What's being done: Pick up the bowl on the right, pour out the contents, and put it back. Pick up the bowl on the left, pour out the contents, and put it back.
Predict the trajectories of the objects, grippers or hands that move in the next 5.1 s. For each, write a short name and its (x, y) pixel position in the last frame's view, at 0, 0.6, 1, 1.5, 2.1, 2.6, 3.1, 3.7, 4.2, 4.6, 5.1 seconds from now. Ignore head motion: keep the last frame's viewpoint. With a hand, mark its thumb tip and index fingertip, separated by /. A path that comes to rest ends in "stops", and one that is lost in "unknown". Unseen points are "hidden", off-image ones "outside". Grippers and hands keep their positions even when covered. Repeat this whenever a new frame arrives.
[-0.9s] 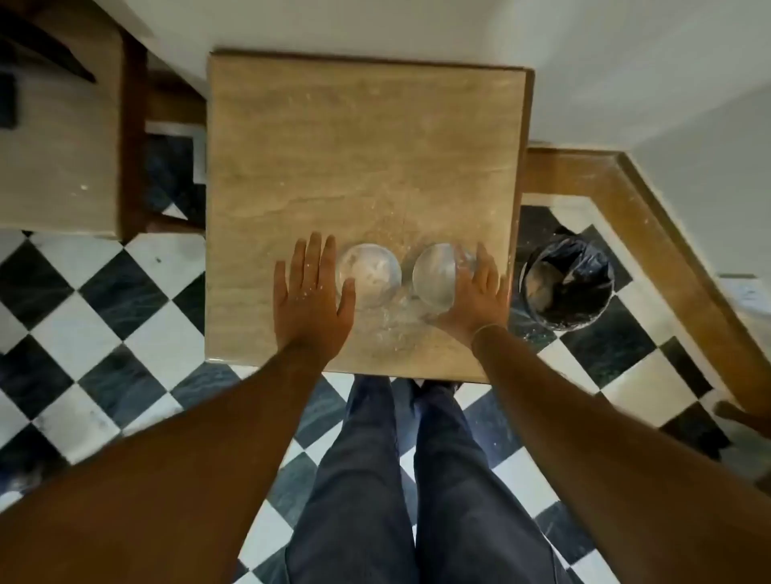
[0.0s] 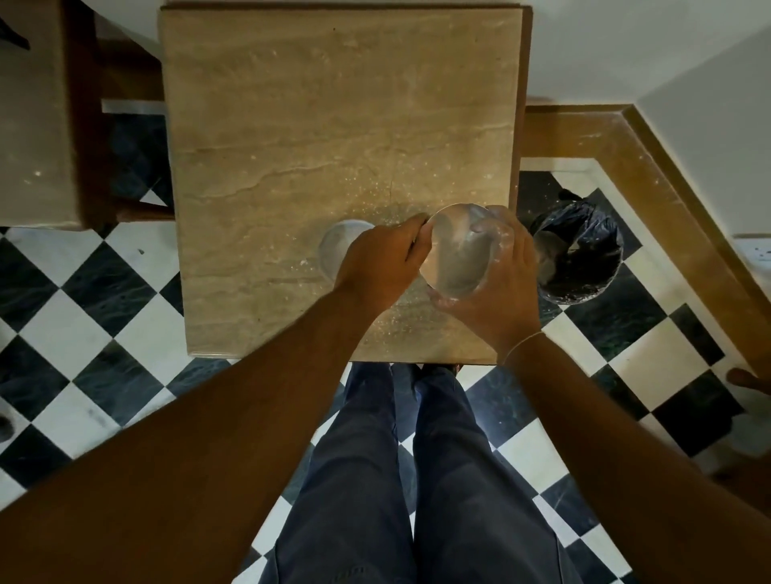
small steel bowl: (460, 250) (554, 270) (623, 233) (613, 244) (601, 243) (486, 255) (439, 253) (445, 255) stops
small steel bowl: (348, 249) (348, 249) (348, 249) (348, 249) (348, 249) (348, 249) (360, 256) (369, 241) (520, 246) (651, 228) (616, 246)
left hand: (424, 222)/(421, 225) (495, 231)/(496, 210) (392, 222)/(377, 179) (369, 238)/(354, 198) (353, 259)/(334, 222) (392, 272)/(336, 216) (382, 288)/(339, 214) (406, 276)/(346, 198) (529, 297)/(481, 181) (360, 230)/(322, 193) (346, 258)/(319, 225)
right hand: (422, 287)/(476, 223) (602, 236)/(546, 236) (589, 229)/(652, 214) (577, 237)/(643, 222) (568, 236)/(612, 239) (521, 212)/(492, 225) (454, 218)/(455, 220) (468, 221)/(473, 229) (567, 209)/(503, 215) (599, 233)/(689, 202) (581, 237)/(657, 216)

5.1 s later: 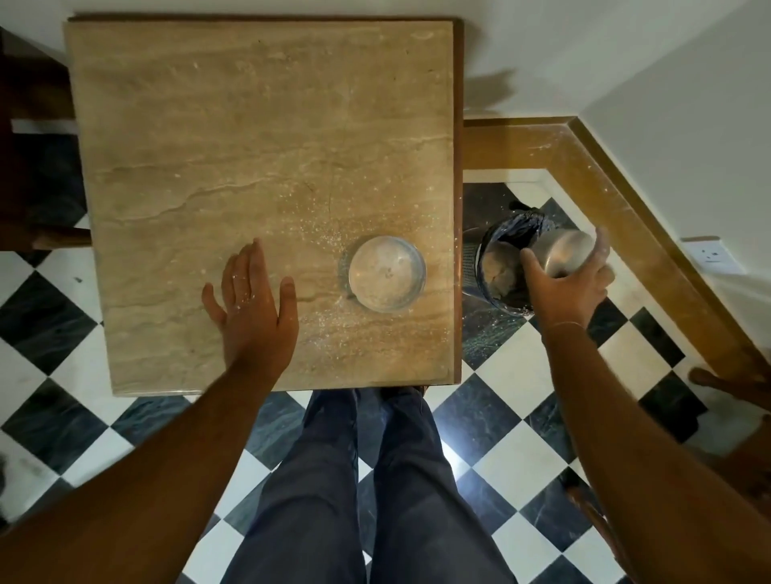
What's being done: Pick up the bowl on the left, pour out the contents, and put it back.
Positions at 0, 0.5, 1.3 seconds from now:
small steel bowl: (563, 255) (564, 225) (365, 307)
left hand: (279, 280)/(249, 245) (286, 284)/(256, 249) (397, 363)/(334, 228)
right hand: (526, 248)/(599, 224) (520, 229)/(598, 196) (378, 269)/(349, 276)

